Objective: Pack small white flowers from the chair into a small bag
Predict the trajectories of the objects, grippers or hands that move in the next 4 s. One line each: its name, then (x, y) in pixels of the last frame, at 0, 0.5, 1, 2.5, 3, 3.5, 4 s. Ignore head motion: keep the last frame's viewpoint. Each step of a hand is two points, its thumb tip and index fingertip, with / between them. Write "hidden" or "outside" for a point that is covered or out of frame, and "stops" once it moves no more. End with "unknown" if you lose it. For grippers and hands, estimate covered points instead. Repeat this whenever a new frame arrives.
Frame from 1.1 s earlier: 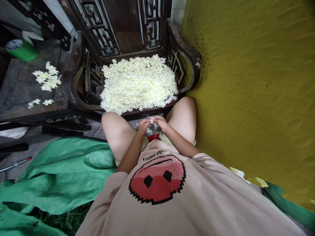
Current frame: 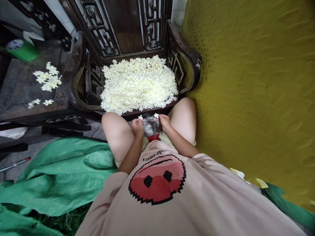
small white flower: (141, 117) (147, 119) (148, 118) hidden hidden hidden hidden
left hand: (140, 119)/(141, 121) (144, 120)/(145, 122) (149, 119)/(149, 121) (151, 121)/(149, 123) (150, 119)/(149, 121) (150, 118)/(150, 121) (152, 120)/(150, 121)
right hand: (158, 115)/(158, 117) (155, 119)/(157, 120) (150, 119)/(150, 119) (149, 122)/(151, 121) (150, 120)/(150, 120) stops

